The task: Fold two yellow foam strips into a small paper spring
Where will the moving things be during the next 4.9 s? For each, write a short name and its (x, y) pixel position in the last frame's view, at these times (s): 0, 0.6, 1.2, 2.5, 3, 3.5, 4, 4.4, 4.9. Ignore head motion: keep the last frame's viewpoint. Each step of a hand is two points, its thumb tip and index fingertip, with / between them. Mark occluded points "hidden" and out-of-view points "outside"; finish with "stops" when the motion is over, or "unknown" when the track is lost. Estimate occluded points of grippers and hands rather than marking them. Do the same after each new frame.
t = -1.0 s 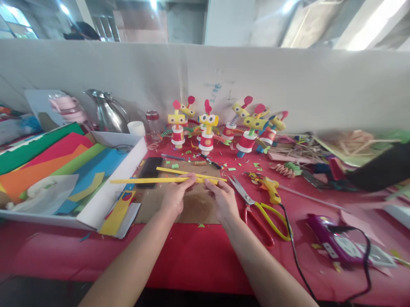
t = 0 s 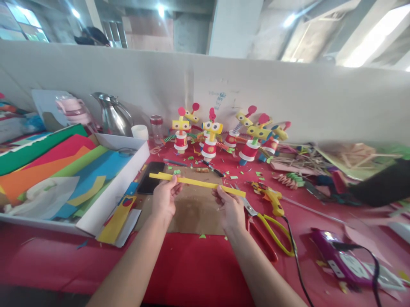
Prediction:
yellow foam strip: (197, 183) (181, 191) (173, 186) (161, 175) (159, 178) (133, 159) (148, 158) (156, 156) (148, 163)
yellow foam strip: (194, 181) (194, 181) (194, 181) (194, 181) (190, 181) (195, 153) (271, 107) (283, 153) (252, 151)
left hand: (178, 175)/(178, 176) (201, 185)/(201, 185) (194, 180)/(193, 180) (180, 172)/(183, 176) (186, 178)/(183, 177) (168, 165)/(173, 170) (176, 169)/(180, 167) (191, 179)/(191, 172) (194, 178)/(199, 175)
right hand: (217, 186)/(217, 187) (209, 189)/(208, 191) (217, 185)/(212, 189) (227, 185)/(221, 183) (219, 190)/(218, 189) (222, 181)/(218, 181) (217, 181)/(217, 182) (211, 186)/(209, 184) (208, 186)/(205, 184)

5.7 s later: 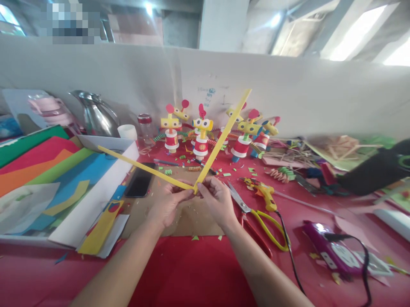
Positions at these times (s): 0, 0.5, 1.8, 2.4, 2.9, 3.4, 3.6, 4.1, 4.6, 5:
yellow foam strip: (147, 169) (103, 188) (143, 184) (148, 180) (148, 180) (139, 188) (124, 197) (116, 226) (81, 201) (95, 199)
yellow foam strip: (223, 138) (174, 177) (175, 184) stops
yellow hot glue gun: (266, 194) (266, 194) (237, 211) (226, 218) (225, 214) (259, 187) (263, 187) (261, 196) stops
left hand: (195, 191)/(191, 185) (175, 179)/(178, 174) (192, 212)/(190, 209) (191, 214)/(190, 212) (191, 214)/(191, 212) (188, 207)/(188, 206) (180, 198)/(181, 195) (178, 195)/(181, 194) (163, 175)/(162, 173) (169, 181)/(170, 180)
right hand: (199, 184)/(199, 187) (206, 196)/(200, 198) (231, 221)/(234, 215) (224, 229)/(227, 225) (225, 226)/(227, 219) (250, 191)/(250, 196) (258, 189)/(260, 196) (201, 199)/(200, 197) (206, 199)/(203, 194) (207, 197)/(204, 196)

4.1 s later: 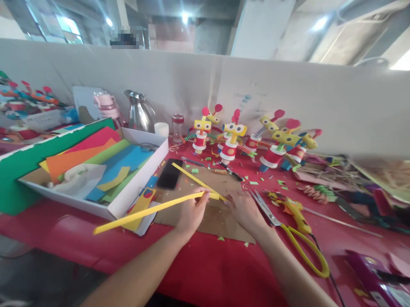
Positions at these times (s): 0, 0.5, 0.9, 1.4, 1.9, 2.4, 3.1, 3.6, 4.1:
yellow foam strip: (154, 209) (133, 181) (142, 182) (160, 182) (162, 182) (162, 175) (160, 178) (162, 178) (163, 181)
yellow foam strip: (200, 182) (204, 183) (205, 182) (321, 115) (305, 147) (267, 149) (257, 149) (247, 151) (238, 147)
left hand: (210, 192)/(211, 192) (199, 170)/(198, 168) (204, 177)/(204, 176) (211, 184)/(210, 186) (216, 188)/(215, 188) (221, 192)/(218, 190) (226, 196)/(222, 191) stops
right hand: (228, 201)/(226, 199) (232, 202)/(229, 196) (235, 200)/(230, 199) (247, 185)/(247, 185) (242, 191)/(243, 192) (231, 195)/(230, 197) (231, 196)/(230, 198) (233, 195)/(229, 197) (229, 196)/(227, 198)

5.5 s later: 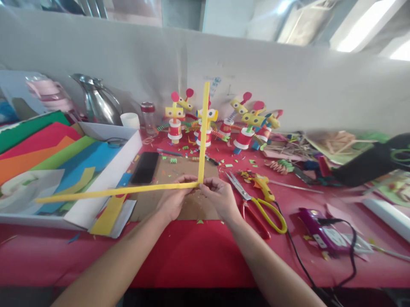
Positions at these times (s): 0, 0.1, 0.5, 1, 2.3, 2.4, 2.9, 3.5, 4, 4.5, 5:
yellow foam strip: (119, 191) (118, 193) (135, 203) (272, 215) (234, 145) (237, 146) (238, 136) (228, 138) (237, 130) (218, 130) (219, 129)
yellow foam strip: (204, 133) (203, 135) (203, 139) (194, 132) (147, 161) (143, 163) (137, 167) (129, 168) (122, 182) (140, 178) (121, 182)
left hand: (198, 185)/(196, 179) (199, 187)/(197, 181) (199, 187)/(196, 181) (197, 182)/(194, 179) (203, 187)/(200, 185) (202, 188)/(201, 186) (201, 185)/(202, 183) (201, 185)/(204, 190) (203, 187)/(207, 191) (202, 184)/(204, 191) (200, 183)/(202, 193)

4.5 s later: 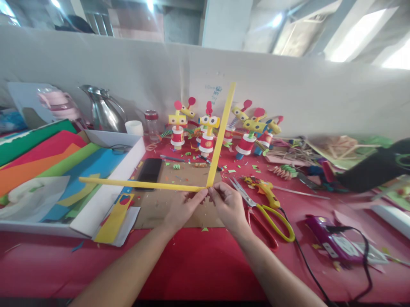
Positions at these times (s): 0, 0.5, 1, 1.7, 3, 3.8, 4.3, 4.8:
yellow foam strip: (221, 136) (221, 136) (221, 137) (224, 137) (200, 139) (180, 150) (161, 168) (154, 171)
yellow foam strip: (144, 184) (126, 188) (137, 184) (143, 180) (301, 235) (243, 168) (232, 150) (229, 149)
left hand: (206, 190)/(208, 197) (204, 190)/(206, 199) (204, 190)/(206, 192) (203, 191)/(203, 190) (202, 190)/(198, 188) (202, 190)/(201, 193) stops
right hand: (208, 188)/(209, 196) (207, 189)/(204, 192) (208, 188)/(205, 190) (208, 190)/(207, 191) (199, 196)/(197, 191) (202, 195)/(199, 195) (207, 192)/(204, 193) (208, 193)/(207, 189)

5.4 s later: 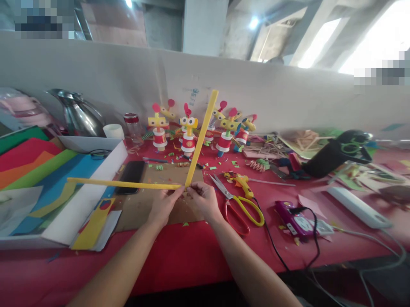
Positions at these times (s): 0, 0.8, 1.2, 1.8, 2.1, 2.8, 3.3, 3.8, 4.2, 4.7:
yellow foam strip: (126, 184) (134, 184) (117, 181) (251, 204) (238, 185) (221, 163) (206, 152) (200, 148) (198, 144) (192, 145)
yellow foam strip: (201, 138) (198, 141) (201, 138) (179, 133) (175, 137) (148, 152) (140, 169) (135, 178) (133, 179) (118, 213)

